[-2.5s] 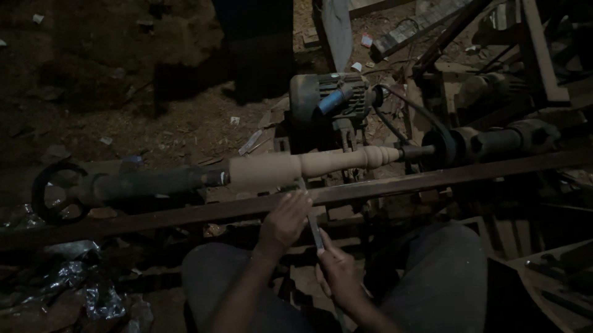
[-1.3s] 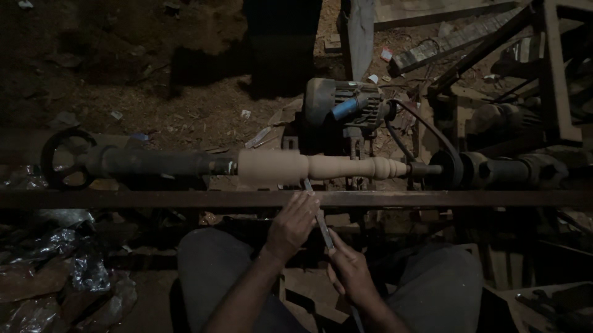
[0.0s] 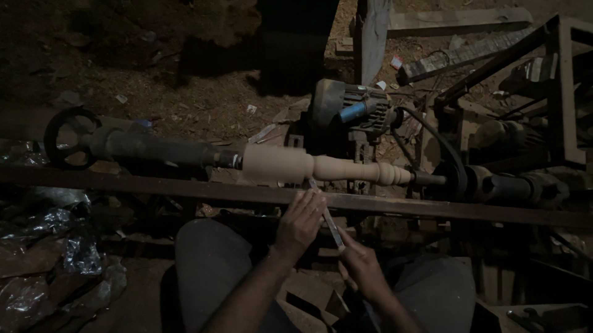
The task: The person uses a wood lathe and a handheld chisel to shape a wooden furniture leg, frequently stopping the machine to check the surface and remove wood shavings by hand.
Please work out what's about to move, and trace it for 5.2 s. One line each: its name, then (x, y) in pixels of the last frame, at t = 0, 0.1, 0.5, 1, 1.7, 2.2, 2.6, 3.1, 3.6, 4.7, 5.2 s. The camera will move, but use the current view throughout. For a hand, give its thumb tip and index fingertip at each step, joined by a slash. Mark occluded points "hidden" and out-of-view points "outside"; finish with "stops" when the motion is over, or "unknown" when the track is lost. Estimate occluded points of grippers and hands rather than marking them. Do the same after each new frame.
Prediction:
long metal woodturning chisel: (336, 238) (337, 237) (334, 238) (323, 241) (314, 242) (310, 242) (307, 241) (340, 247) (342, 241) (338, 240) (336, 243)
left hand: (321, 215)/(323, 197) (319, 215)/(323, 198) (320, 217)/(322, 197) (314, 218)/(319, 200) (311, 216)/(317, 201) (310, 215)/(317, 201) (306, 213)/(317, 201) (321, 226)/(324, 207) stops
right hand: (345, 246)/(339, 227) (343, 245)/(338, 227) (342, 247)/(338, 229) (326, 250)/(325, 233) (315, 253)/(318, 236) (309, 253)/(313, 236) (307, 252)/(312, 236) (353, 277)/(347, 258) (364, 275)/(363, 256) (359, 274)/(358, 258) (354, 280)/(353, 263)

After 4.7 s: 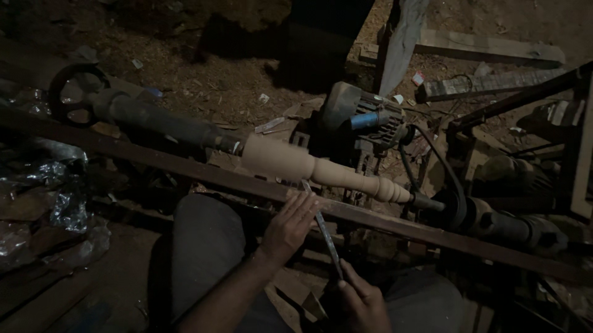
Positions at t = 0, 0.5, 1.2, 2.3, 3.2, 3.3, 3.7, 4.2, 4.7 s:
long metal woodturning chisel: (329, 241) (326, 244) (322, 249) (326, 244) (332, 238) (332, 237) (335, 234) (336, 231) (342, 233)
right hand: (343, 279)/(345, 263) (337, 284)/(339, 267) (326, 287)/(333, 269) (334, 284)/(336, 261) (348, 279)/(349, 259) (350, 279)/(350, 258) (360, 279)/(357, 261) (359, 267)/(356, 250) (359, 271)/(359, 247)

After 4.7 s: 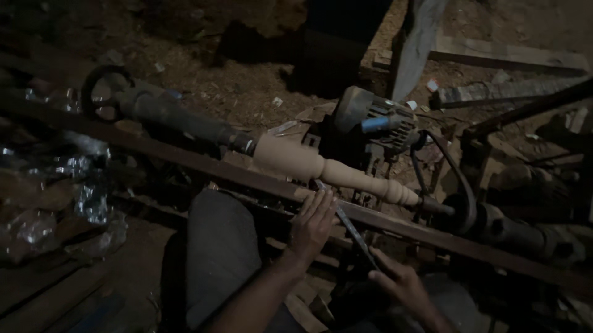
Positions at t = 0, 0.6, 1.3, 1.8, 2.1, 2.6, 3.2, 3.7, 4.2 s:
long metal woodturning chisel: (355, 234) (320, 246) (301, 238) (310, 239) (316, 240) (330, 240) (346, 242) (348, 237) (333, 244)
left hand: (334, 216)/(335, 197) (314, 227)/(327, 211) (304, 221)/(320, 205) (308, 219)/(323, 204) (313, 222)/(326, 204) (323, 224)/(332, 205) (333, 222)/(337, 203) (333, 219)/(338, 202) (324, 230)/(335, 209)
right hand: (373, 271)/(373, 248) (326, 280)/(331, 265) (288, 270)/(302, 256) (303, 274)/(312, 258) (316, 273)/(321, 255) (335, 276)/(339, 255) (357, 274)/(353, 252) (362, 270)/(359, 248) (336, 274)/(337, 258)

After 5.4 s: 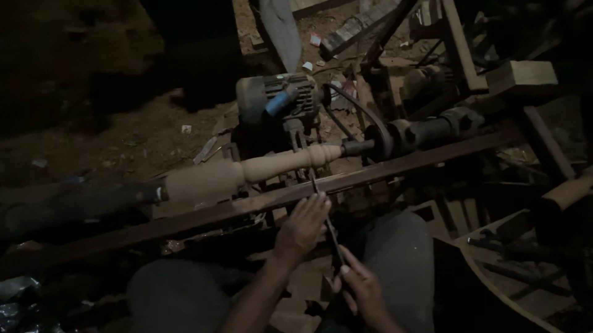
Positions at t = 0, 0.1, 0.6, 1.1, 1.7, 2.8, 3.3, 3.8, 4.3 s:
long metal woodturning chisel: (333, 235) (342, 231) (348, 225) (346, 223) (342, 228) (333, 223) stops
left hand: (324, 226)/(328, 200) (333, 221)/(338, 195) (340, 216)/(346, 191) (337, 215)/(342, 189) (333, 214)/(342, 188) (328, 216)/(336, 191) stops
right hand: (344, 262)/(343, 251) (354, 257)/(350, 245) (361, 251)/(354, 237) (358, 253)/(352, 238) (347, 251)/(346, 236) (334, 263)/(341, 237) stops

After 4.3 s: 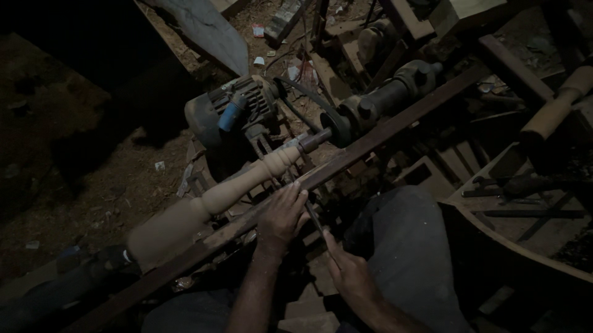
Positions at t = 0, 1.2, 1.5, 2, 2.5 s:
long metal woodturning chisel: (316, 220) (317, 227) (322, 220) (329, 205) (329, 202)
left hand: (310, 215)/(306, 190) (312, 225)/(308, 197) (313, 218)/(308, 191) (317, 204)/(304, 176) (316, 201)/(302, 175)
right hand: (330, 260)/(329, 230) (331, 258)/(332, 243) (344, 239)/(333, 230) (349, 225)/(345, 209) (350, 223)/(345, 205)

